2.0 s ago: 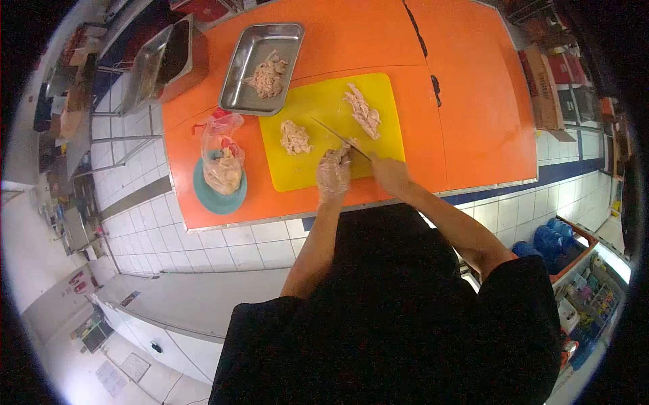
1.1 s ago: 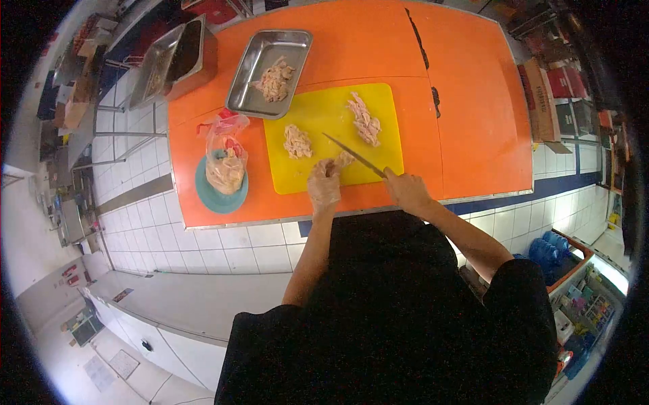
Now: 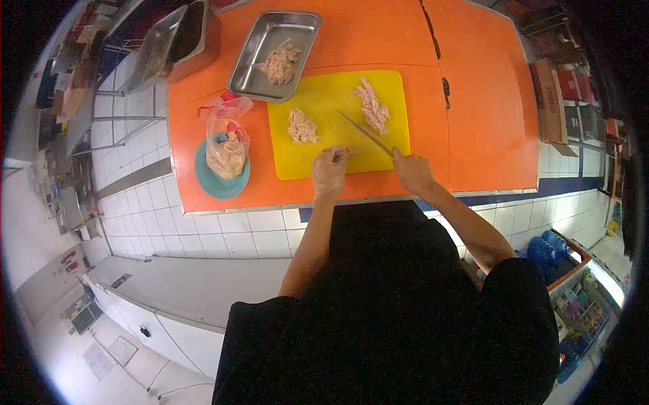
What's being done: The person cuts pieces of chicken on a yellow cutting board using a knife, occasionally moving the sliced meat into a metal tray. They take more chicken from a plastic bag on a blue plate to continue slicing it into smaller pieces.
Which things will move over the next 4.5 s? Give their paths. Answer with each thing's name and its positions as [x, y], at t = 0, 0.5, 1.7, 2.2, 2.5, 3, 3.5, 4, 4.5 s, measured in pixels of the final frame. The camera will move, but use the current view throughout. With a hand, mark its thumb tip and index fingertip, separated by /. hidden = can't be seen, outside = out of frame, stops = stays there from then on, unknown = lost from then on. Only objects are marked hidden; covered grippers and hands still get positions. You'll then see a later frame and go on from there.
long kitchen knife: [372, 139] [387, 140] [380, 151] [378, 148] [339, 115] [380, 150] [364, 135] [334, 125] [361, 147]
raw chicken strip: hidden [297, 144] [355, 141] [356, 137] [352, 133] [354, 134] [351, 137] [347, 139] [350, 143]
left hand: [346, 153]/[344, 149] [310, 150]/[302, 143] [355, 143]/[345, 143] [362, 140]/[362, 134] [359, 140]/[360, 130] [356, 141]/[357, 136] [352, 143]/[350, 143] [353, 145]/[352, 134] [350, 147]/[347, 140]
right hand: [394, 159]/[399, 153] [408, 163]/[413, 158] [401, 170]/[406, 166] [401, 169]/[404, 161] [371, 142]/[371, 132] [405, 173]/[405, 163] [387, 155]/[391, 149] [361, 143]/[361, 135] [386, 167]/[388, 159]

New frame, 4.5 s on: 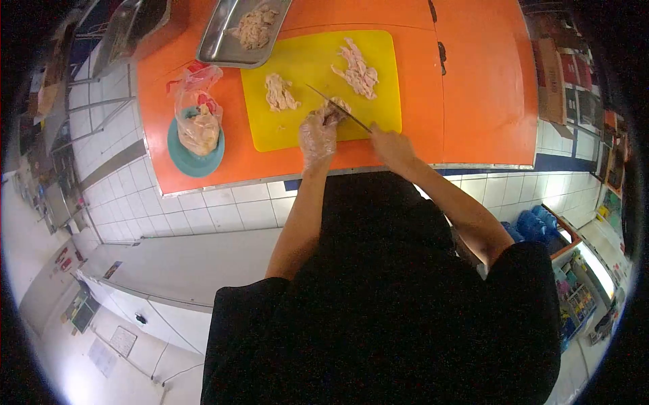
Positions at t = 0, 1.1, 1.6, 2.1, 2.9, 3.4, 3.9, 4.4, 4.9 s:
long kitchen knife: [347, 113] [375, 100] [356, 119] [369, 126] [331, 104] [382, 116] [377, 108] [367, 118] [371, 113]
left hand: [334, 113]/[331, 106] [332, 99]/[330, 106] [333, 110]/[327, 107] [334, 110]/[330, 107] [333, 116]/[330, 110] [332, 108]/[328, 108] [295, 82]/[284, 78] [262, 73]/[273, 80] [255, 77]/[263, 79]
right hand: [375, 135]/[377, 127] [394, 128]/[401, 125] [380, 137]/[381, 131] [397, 148]/[396, 138] [348, 118]/[347, 107] [403, 137]/[407, 131] [395, 134]/[401, 128] [389, 140]/[395, 137] [391, 137]/[398, 133]

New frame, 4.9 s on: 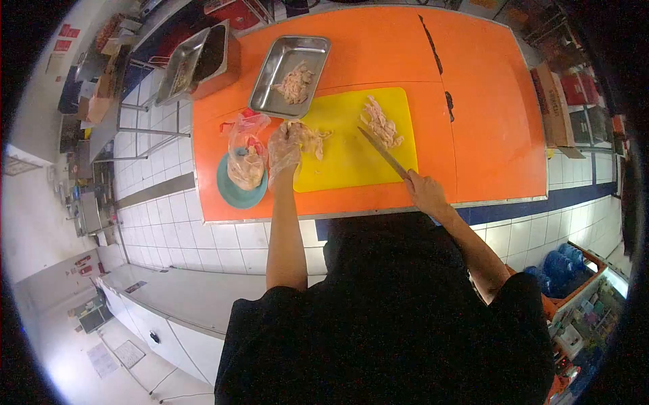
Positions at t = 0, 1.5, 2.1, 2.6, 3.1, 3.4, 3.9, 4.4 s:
long kitchen knife: [389, 159] [396, 159] [385, 169] [378, 171] [393, 151] [382, 163] [352, 136] [370, 151]
large raw chicken piece: [309, 138] [339, 144] [354, 159] [352, 158] [351, 153] [355, 153] stops
left hand: [297, 126]/[303, 128] [327, 114]/[336, 131] [360, 153]/[349, 140] [354, 149]/[343, 148] [351, 151]/[338, 148] [357, 153]/[351, 145] [360, 152]/[360, 146] [359, 152]/[358, 147]
right hand: [407, 178]/[413, 175] [411, 180]/[416, 179] [404, 186]/[409, 182] [399, 189]/[404, 185] [410, 171]/[415, 168] [403, 181]/[407, 177] [375, 156]/[377, 151] [394, 169]/[396, 162]

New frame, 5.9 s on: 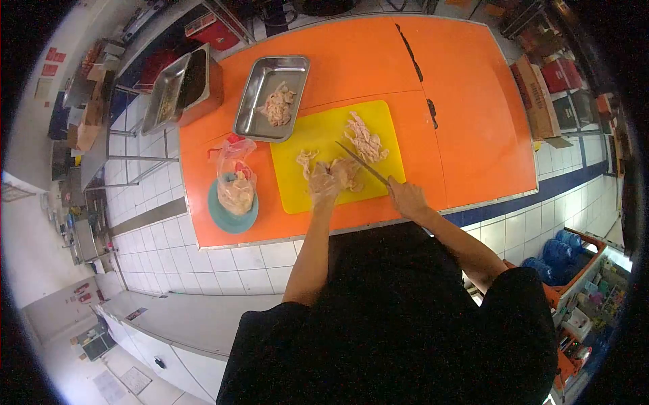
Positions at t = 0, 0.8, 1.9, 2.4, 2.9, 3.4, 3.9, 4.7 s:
long kitchen knife: [369, 168] [361, 170] [376, 172] [388, 161] [370, 177] [347, 159] [363, 157] [354, 173]
large raw chicken piece: [345, 174] [347, 171] [325, 177] [349, 163] [347, 169] stops
left hand: [335, 166]/[330, 168] [347, 170]/[345, 161] [314, 159]/[316, 165] [351, 155]/[345, 153] [349, 172]/[345, 164] [352, 169]/[351, 163] [346, 171]/[342, 166] [341, 172]/[339, 169]
right hand: [388, 187]/[393, 181] [386, 188]/[388, 182] [391, 191]/[397, 189] [401, 185]/[406, 183] [392, 197]/[395, 191] [372, 178]/[373, 169] [381, 177]/[387, 172] [380, 191]/[381, 184]

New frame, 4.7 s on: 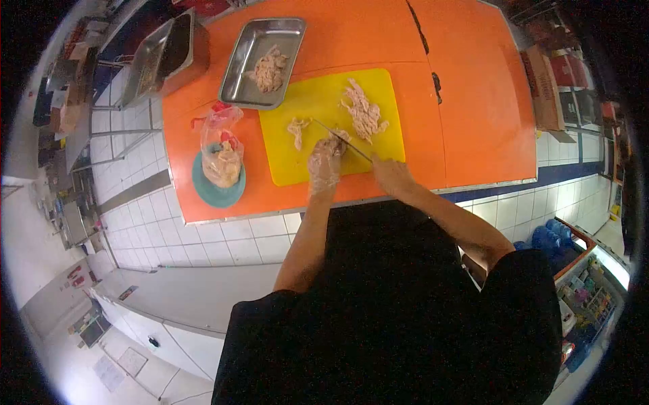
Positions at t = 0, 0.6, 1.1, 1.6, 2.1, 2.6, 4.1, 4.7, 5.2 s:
long kitchen knife: [350, 145] [377, 164] [345, 141] [375, 135] [378, 138] [364, 149] [349, 132] [373, 151] [361, 153]
right hand: [377, 166]/[379, 158] [404, 184]/[404, 174] [369, 160]/[373, 153] [392, 156]/[398, 152] [392, 158]/[398, 156] [385, 168]/[386, 161] [374, 155]/[375, 147] [395, 172]/[398, 164] [389, 174]/[390, 168]

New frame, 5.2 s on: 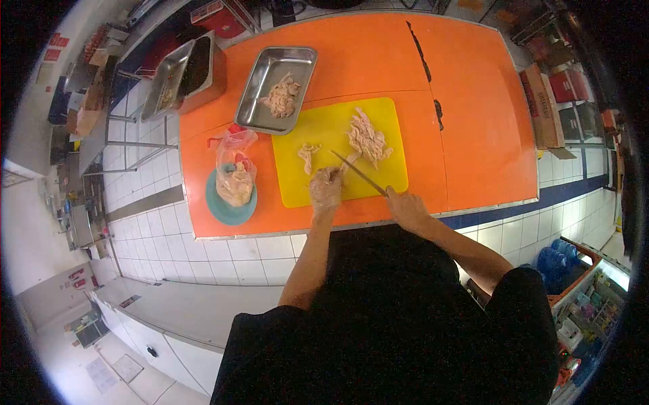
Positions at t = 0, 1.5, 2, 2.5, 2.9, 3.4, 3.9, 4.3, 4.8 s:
long kitchen knife: [366, 178] [387, 175] [372, 179] [377, 169] [378, 167] [375, 173] [362, 172] [359, 169] [353, 163]
thin raw chicken piece: [307, 156] [307, 156] [307, 156] [299, 156] [317, 156] [342, 169] [347, 162] [345, 166] [348, 169]
left hand: [340, 171]/[336, 167] [336, 179]/[332, 177] [300, 175]/[295, 170] [296, 147]/[297, 151] [313, 137]/[318, 144] [337, 175]/[326, 180] [345, 169]/[345, 163] [345, 166]/[346, 160] [348, 176]/[348, 171]
right hand: [391, 198]/[393, 192] [408, 196]/[411, 189] [392, 197]/[395, 190] [395, 189]/[401, 185] [394, 187]/[400, 183] [392, 194]/[399, 189] [384, 190]/[385, 181] [384, 191]/[384, 183] [376, 185]/[379, 179]

